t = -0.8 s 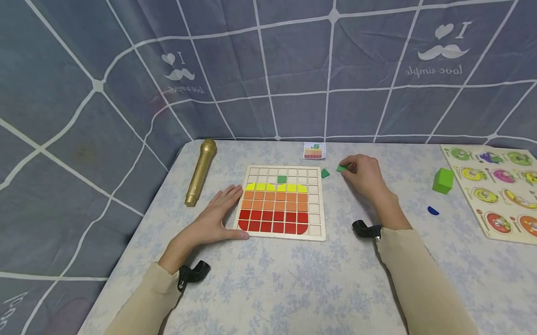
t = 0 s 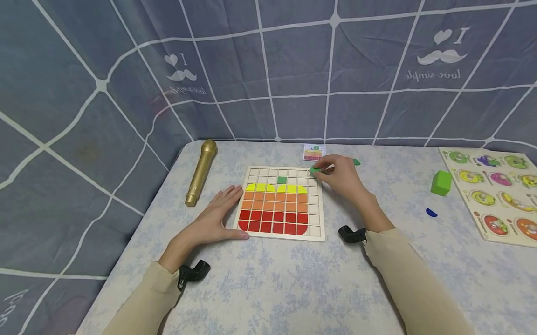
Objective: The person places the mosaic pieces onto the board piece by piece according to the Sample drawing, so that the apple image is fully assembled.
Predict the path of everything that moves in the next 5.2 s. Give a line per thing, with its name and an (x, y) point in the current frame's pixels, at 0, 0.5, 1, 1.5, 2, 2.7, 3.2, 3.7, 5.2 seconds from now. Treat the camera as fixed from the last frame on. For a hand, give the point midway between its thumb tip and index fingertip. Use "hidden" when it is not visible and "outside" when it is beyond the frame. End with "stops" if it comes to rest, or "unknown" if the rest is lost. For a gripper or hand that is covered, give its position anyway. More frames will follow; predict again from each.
green square mosaic tile: (315, 170) (296, 174) stops
green quarter-circle mosaic tile: (325, 175) (325, 175) (325, 175) (325, 175) (325, 175) (328, 177) (322, 173) (294, 170) (283, 173)
right hand: (312, 171) (293, 175) (293, 173) (319, 166) (321, 175) (323, 180) (321, 171) (292, 166) (305, 163)

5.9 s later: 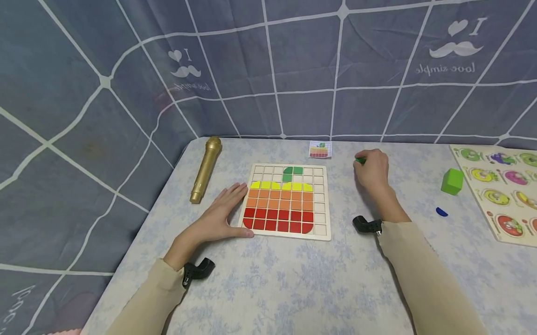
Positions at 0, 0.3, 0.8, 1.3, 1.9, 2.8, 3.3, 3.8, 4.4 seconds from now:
green quarter-circle mosaic tile: (361, 160) (356, 163) (356, 163) (337, 162) (305, 177) (297, 177) stops
right hand: (355, 158) (354, 162) (352, 163) (337, 158) (305, 173) (297, 179) (298, 179) (326, 183) (391, 200)

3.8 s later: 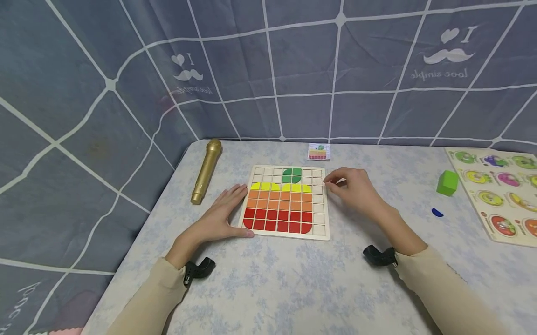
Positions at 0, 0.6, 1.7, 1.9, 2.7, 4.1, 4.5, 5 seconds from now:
dark blue half-moon mosaic tile: (437, 213) hidden hidden (428, 212) (357, 189) (276, 178) stops
right hand: (325, 184) (388, 200) (424, 213) (424, 213) (356, 190) (273, 176) (272, 176) (285, 178)

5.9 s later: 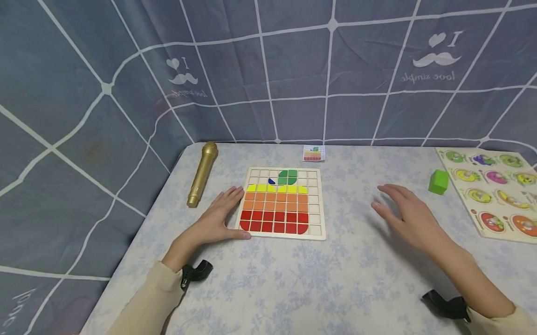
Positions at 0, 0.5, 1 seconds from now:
right hand: (373, 196) (390, 195) (391, 196)

